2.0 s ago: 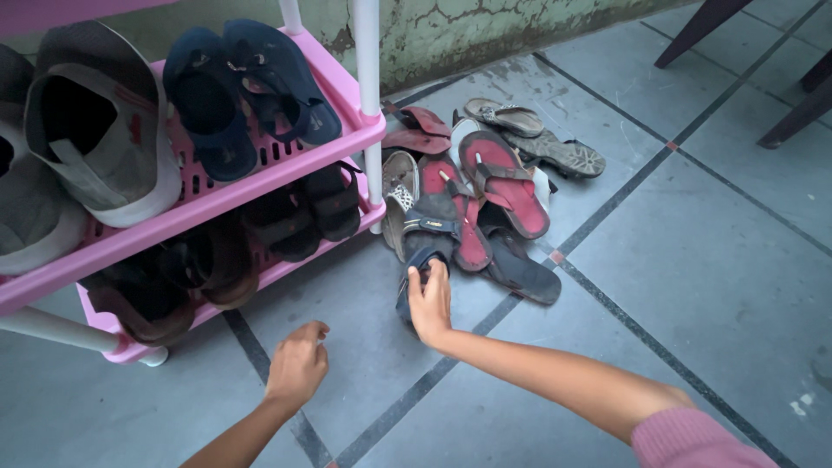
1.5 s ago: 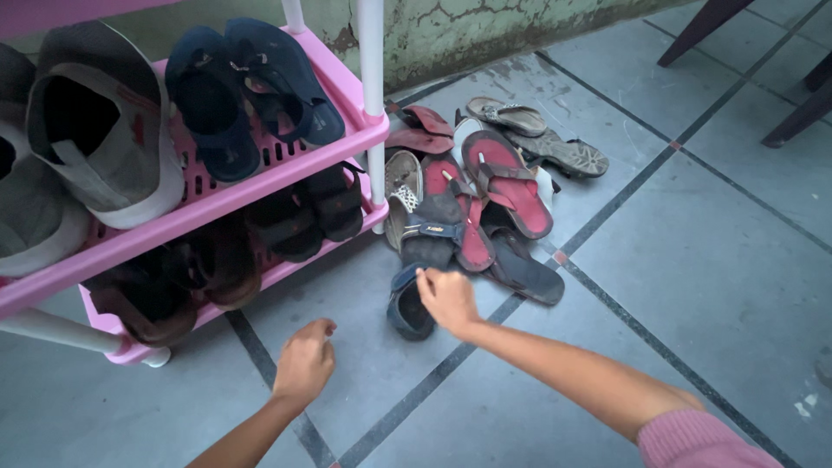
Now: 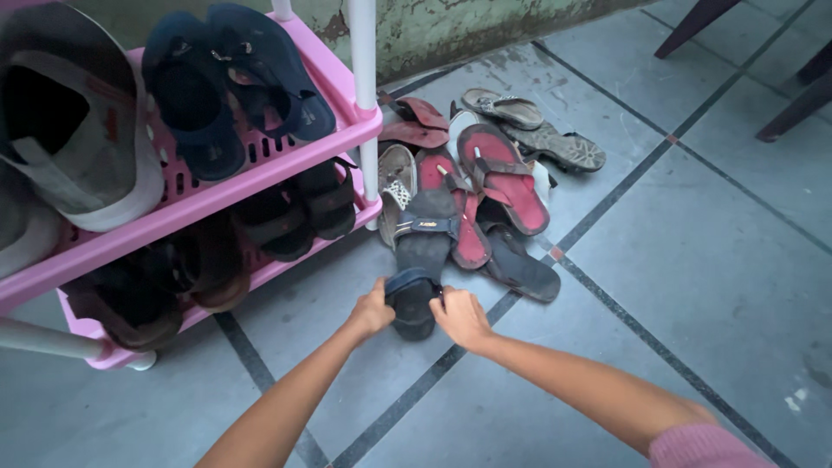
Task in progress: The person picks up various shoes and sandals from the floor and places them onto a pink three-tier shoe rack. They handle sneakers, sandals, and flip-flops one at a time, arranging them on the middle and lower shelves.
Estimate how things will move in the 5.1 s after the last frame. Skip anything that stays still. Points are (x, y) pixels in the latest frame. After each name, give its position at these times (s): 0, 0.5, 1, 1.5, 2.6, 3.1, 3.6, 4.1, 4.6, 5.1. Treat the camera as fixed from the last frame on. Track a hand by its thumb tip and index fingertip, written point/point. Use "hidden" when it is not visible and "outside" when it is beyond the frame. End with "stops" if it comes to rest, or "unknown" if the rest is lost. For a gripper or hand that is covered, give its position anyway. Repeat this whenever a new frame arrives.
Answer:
black sandal with blue straps: (421, 257) (367, 290) (346, 317) (337, 324) (259, 214) stops
left hand: (389, 309)/(387, 274) (369, 386)/(366, 345) (343, 420)/(344, 377) (341, 430)/(345, 388) (217, 226)/(205, 208) (272, 287)/(258, 253) (315, 374)/(312, 332) (304, 368)/(304, 328) (305, 359)/(307, 323) (314, 334)/(317, 301)
right hand: (434, 299)/(446, 302) (428, 328)/(437, 323) (409, 354)/(416, 342) (407, 359)/(409, 347) (283, 183)/(288, 179) (296, 279)/(275, 252) (428, 305)/(414, 282) (475, 274)/(471, 249) (468, 246)/(470, 225) (462, 216)/(466, 197)

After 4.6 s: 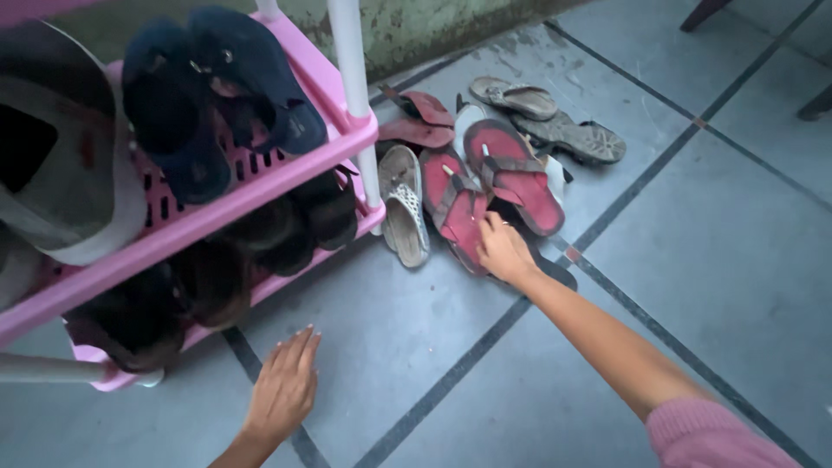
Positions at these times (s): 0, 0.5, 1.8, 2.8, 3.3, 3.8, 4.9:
red flip-flop with grey straps: (456, 211) (455, 207) (420, 274) (129, 109) stops
red flip-flop with grey straps: (514, 175) (514, 175) (514, 175) (514, 175) (508, 173) (518, 174) (481, 222)
left hand: (313, 371)/(314, 335) (321, 346)/(322, 312) (338, 410)/(356, 386) (329, 431)/(346, 408) (334, 424)/(354, 397) (345, 388)/(361, 363) (337, 403)/(356, 376)
right hand: (479, 245)/(480, 222) (472, 212)/(476, 191) (409, 251)/(410, 244) (299, 136)/(295, 132) (503, 205)/(499, 187) (491, 205)/(485, 184) (489, 201)/(483, 190)

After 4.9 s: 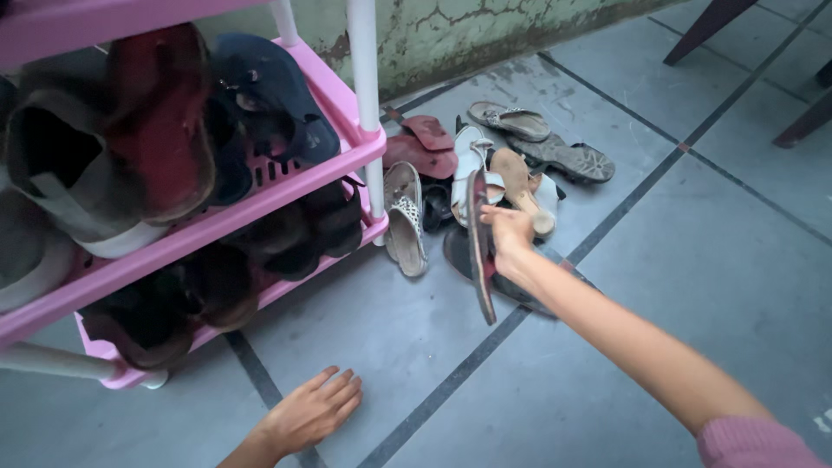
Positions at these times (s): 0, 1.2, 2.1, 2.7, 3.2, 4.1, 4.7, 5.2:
red flip-flop with grey straps: (160, 124) (190, 138) (481, 278) (469, 282) stops
red flip-flop with grey straps: (481, 241) (525, 223) stops
navy blue sandal: (226, 146) (226, 146) (226, 146) (200, 113) (193, 112) (184, 137) (225, 191) (252, 214)
navy blue sandal: (274, 100) (274, 100) (274, 100) (274, 92) (271, 92) (285, 125) (323, 163) (324, 173)
left hand: (335, 415)/(355, 389) (130, 128)/(121, 129) (466, 274)/(432, 262) (266, 173)/(189, 128) (263, 172)/(179, 139) (258, 181)/(133, 158) (284, 269)/(218, 256) (328, 280)/(276, 277)
right hand: (489, 220)/(483, 210) (474, 257)/(468, 251) (523, 239)/(519, 233) (291, 160)/(304, 108) (299, 158)/(317, 104) (270, 173)/(317, 146) (335, 247)/(374, 215) (332, 258)/(372, 225)

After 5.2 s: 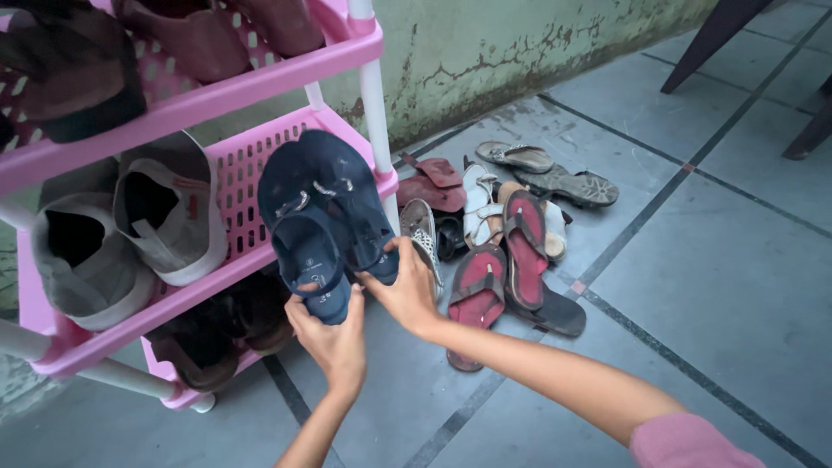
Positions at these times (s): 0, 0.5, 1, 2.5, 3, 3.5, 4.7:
navy blue sandal: (300, 234) (212, 232) (97, 232) hidden hidden hidden hidden
navy blue sandal: (351, 205) (346, 169) (339, 170) (334, 170) (333, 171) (335, 174) (288, 208)
left hand: (357, 287)/(316, 286) (281, 298)/(209, 304) (240, 368)/(156, 374) (6, 191)/(9, 209) (40, 189)/(21, 196) unknown
right hand: (359, 272)/(391, 244) (356, 216)/(383, 180) (352, 224)/(380, 180) (350, 224)/(378, 182) (349, 224)/(376, 184) (351, 225)/(376, 185) (332, 282)/(360, 223)

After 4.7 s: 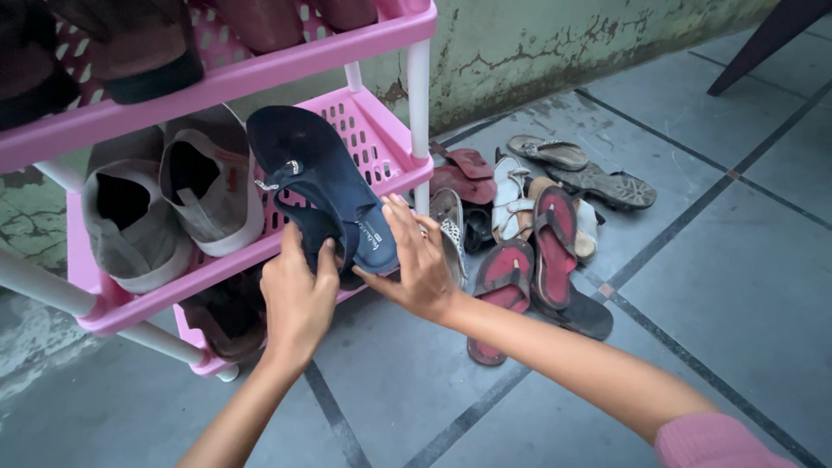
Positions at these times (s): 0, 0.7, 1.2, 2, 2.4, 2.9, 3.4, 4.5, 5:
navy blue sandal: (320, 189) (321, 193) (289, 206) (183, 101) outside outside outside hidden hidden
left hand: (328, 241)/(310, 233) (340, 261)/(320, 242) (338, 290)/(310, 273) (207, 206)/(169, 188) outside (37, 126)/outside (115, 139)/outside (446, 364)/(444, 325) (459, 335)/(456, 328)
right hand: (358, 267)/(392, 209) (366, 286)/(400, 226) (362, 314)/(393, 251) (260, 253)/(310, 165) outside (5, 102)/outside (247, 319)/(191, 286) (446, 359)/(424, 341) (463, 342)/(447, 328)

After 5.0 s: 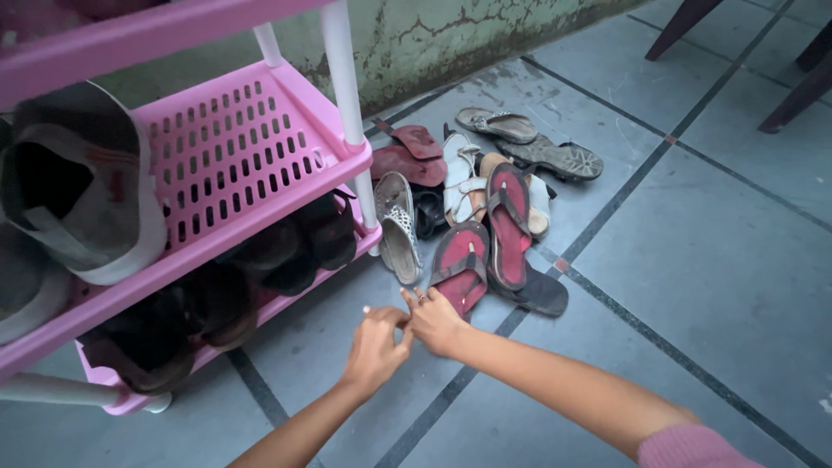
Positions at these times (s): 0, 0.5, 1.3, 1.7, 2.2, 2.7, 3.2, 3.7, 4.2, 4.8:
left hand: (410, 329)/(407, 322) (394, 307)/(392, 301) (405, 317)/(401, 302) (354, 338)/(351, 338) (347, 324)/(342, 325) (336, 331)/(332, 328) (338, 335)/(337, 333) (403, 305)/(403, 297) (456, 288)/(453, 263) (463, 297)/(457, 272)
right hand: (419, 332)/(401, 318) (402, 332)/(387, 296) (401, 325)/(385, 291) (409, 304)/(387, 272) (475, 241)/(471, 221) (449, 226)/(446, 214) (449, 230)/(451, 212) (495, 209)/(504, 201) (459, 231)/(460, 222) (490, 213)/(499, 214)

